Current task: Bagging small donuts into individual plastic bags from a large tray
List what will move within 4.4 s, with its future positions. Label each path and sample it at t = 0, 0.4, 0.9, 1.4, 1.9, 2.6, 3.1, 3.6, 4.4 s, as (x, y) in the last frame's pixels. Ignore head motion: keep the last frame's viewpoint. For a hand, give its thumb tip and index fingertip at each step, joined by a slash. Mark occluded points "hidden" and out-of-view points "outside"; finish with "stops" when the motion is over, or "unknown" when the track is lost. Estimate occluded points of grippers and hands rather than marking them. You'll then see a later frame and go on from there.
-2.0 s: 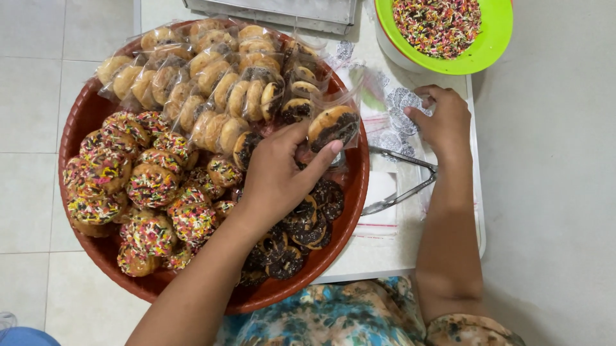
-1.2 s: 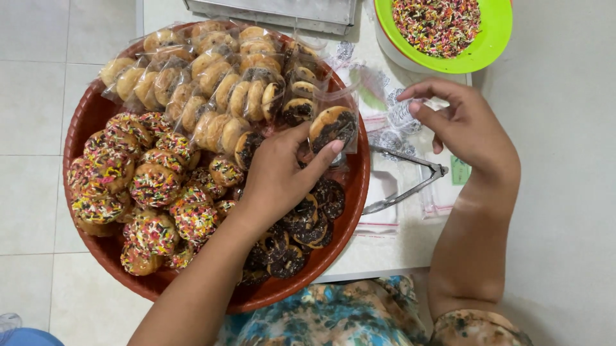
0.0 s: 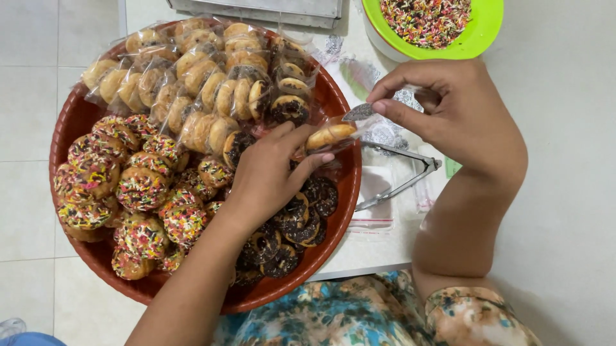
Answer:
small chocolate donut in clear bag: (332, 136) (333, 141) (332, 142) (332, 144) (331, 145) (339, 151) (334, 146) stops
round black-and-white label: (359, 112) (358, 122) (359, 126) (355, 149) (348, 150) (341, 140) (337, 143) stops
left hand: (329, 158)/(319, 132) (331, 159)/(318, 138) (327, 158)/(322, 132) (328, 162)/(322, 131) (334, 165)/(322, 142) (343, 181)/(331, 155) (333, 167)/(326, 143) (334, 166)/(325, 149) (332, 163)/(324, 141)
right hand: (372, 106)/(371, 104) (369, 116)/(367, 116) (372, 119)/(373, 120) (367, 149)/(359, 144) (354, 151)/(351, 139) (348, 128)/(347, 124) (347, 144)/(346, 136) (346, 140)/(336, 127) (347, 141)/(332, 128)

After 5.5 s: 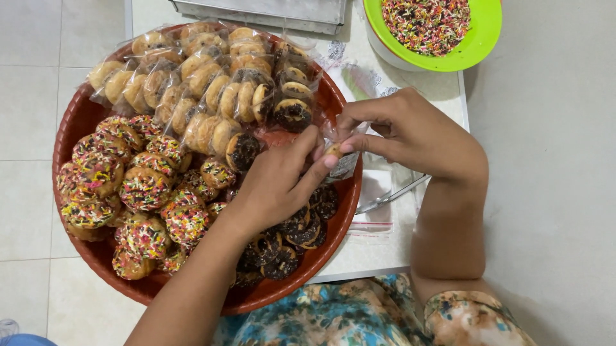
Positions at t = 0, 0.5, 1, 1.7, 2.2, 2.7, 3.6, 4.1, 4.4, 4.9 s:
small chocolate donut in clear bag: (339, 157) (339, 160) (332, 150) (331, 145) (323, 142) (321, 147) (319, 144) (322, 145) (325, 140) (331, 149)
round black-and-white label: (343, 166) (344, 169) (334, 162) hidden hidden (324, 158) (323, 155) (326, 154) (330, 156) hidden
thin clear adhesive backing strip: hidden hidden hidden hidden hidden hidden hidden (341, 116) (357, 91) (397, 87)
left hand: (333, 160)/(315, 161) (334, 161)/(315, 167) (324, 149)/(309, 155) (329, 152)/(319, 151) (320, 144)/(309, 146) (313, 141)/(300, 148) (312, 137)/(300, 149) (321, 140)/(307, 153) (320, 148)/(303, 160) (324, 156)/(307, 166)
right hand: (337, 151)/(342, 148) (340, 151)/(342, 147) (344, 135)/(354, 131) (340, 131)/(332, 133) (320, 160)/(321, 140) (311, 147)/(315, 137) (313, 139)/(322, 139) (327, 128)/(335, 133) (366, 63)/(377, 76) (419, 23)/(419, 36)

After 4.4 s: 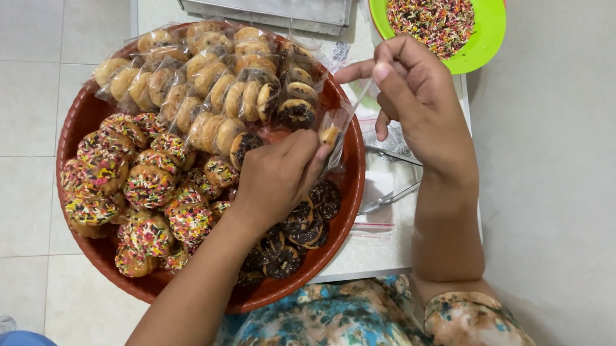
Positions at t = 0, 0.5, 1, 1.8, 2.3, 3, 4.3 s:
thin clear adhesive backing strip: (364, 92) (402, 88) hidden hidden hidden hidden hidden
left hand: (325, 148)/(308, 160) (329, 156)/(312, 165) (325, 153)/(308, 165) (323, 145)/(313, 150) (317, 140)/(314, 139) stops
right hand: (374, 64)/(384, 78) (426, 25)/(426, 38) (450, 23)/(426, 39) (347, 123)/(339, 122) (345, 121)/(346, 125) (352, 121)/(350, 126) (355, 117)/(349, 126)

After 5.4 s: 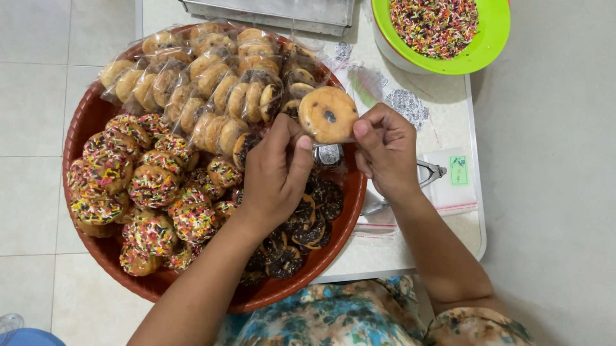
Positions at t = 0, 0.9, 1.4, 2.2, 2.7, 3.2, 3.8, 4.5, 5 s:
small chocolate donut in clear bag: (328, 115) (361, 160) (334, 148) (340, 153) stops
chocolate ring donut in clear bag: (292, 110) (292, 110) (292, 110) (318, 125) (328, 129) (323, 127) (327, 132) (339, 147) (338, 146)
round black-and-white label: hidden (361, 148) (339, 142) (341, 135) stops
round black-and-white label: hidden hidden hidden hidden (403, 99) (407, 100) (403, 90) (358, 153) (356, 149)
left hand: (301, 136)/(303, 145) (324, 148)/(345, 136) (299, 134)/(306, 127) (326, 145)/(294, 107) (332, 147)/(317, 136) (329, 144)/(312, 139) (336, 148)/(317, 144) (334, 166)/(322, 150) (342, 168)/(323, 150)
right hand: (360, 121)/(361, 134) (364, 149)/(352, 141) (344, 136)/(352, 117) (339, 128)/(340, 129) (424, 103)/(417, 103) (402, 107)/(411, 94) (409, 91)/(414, 83) (371, 151)/(363, 144) (358, 134)/(353, 134)

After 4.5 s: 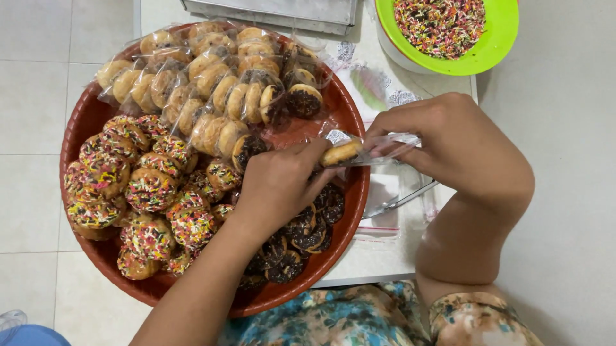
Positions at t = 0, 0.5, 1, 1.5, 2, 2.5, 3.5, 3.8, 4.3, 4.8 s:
chocolate ring donut in clear bag: (340, 154) (338, 153) (337, 147) (338, 148) (350, 156) (351, 159) (327, 140) (324, 138) (327, 143) (330, 144)
round black-and-white label: (359, 159) (358, 155) (348, 150) (346, 153) (356, 163) (353, 167) hidden hidden hidden hidden
left hand: (335, 170)/(323, 154) (343, 173)/(323, 153) (344, 170)/(329, 143) (343, 168)/(332, 147) (342, 172)/(344, 151) (330, 154)/(325, 153) (317, 152)/(305, 159) (316, 150)/(306, 158) (318, 149)/(303, 161) (326, 149)/(307, 162)
right hand: (373, 156)/(365, 149) (359, 140)/(355, 139) (354, 147)/(344, 133) (354, 149)/(347, 134) (346, 134)/(357, 136) (341, 148)/(356, 142) (335, 160)/(333, 155) (332, 160)/(326, 148) (317, 161)/(323, 150) (332, 133)/(348, 145)

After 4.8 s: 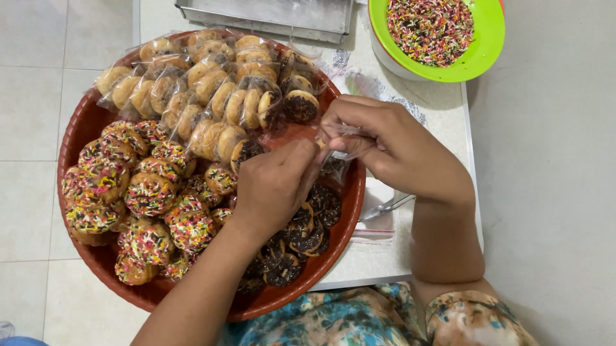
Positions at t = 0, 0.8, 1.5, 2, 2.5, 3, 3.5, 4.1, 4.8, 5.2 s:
chocolate ring donut in clear bag: (327, 147) (334, 154) (331, 150) (322, 150) (321, 147) (320, 144) (316, 136) (305, 116) (294, 103) (293, 106)
round black-and-white label: hidden (339, 165) (333, 163) (327, 159) (326, 156) (325, 155) (320, 145) hidden hidden hidden
thin clear adhesive backing strip: (348, 132) (462, 28) (456, 19) hidden hidden hidden hidden hidden hidden hidden
left hand: (323, 153)/(305, 165) (316, 164)/(307, 169) (314, 162)/(307, 166) (289, 156)/(290, 153) (284, 149)/(285, 151) (285, 150)/(286, 150) (284, 142)/(282, 150) (282, 144)/(280, 144) (271, 141)/(271, 152) (267, 142)/(262, 154)
right hand: (329, 137)/(345, 148) (446, 30)/(431, 33) (421, 31)/(422, 46) (354, 126)/(334, 116) (335, 125)/(343, 121) (337, 113)/(343, 115) (340, 112)/(344, 115) (339, 105)/(340, 111) (329, 101)/(343, 111) (328, 109)/(340, 117)

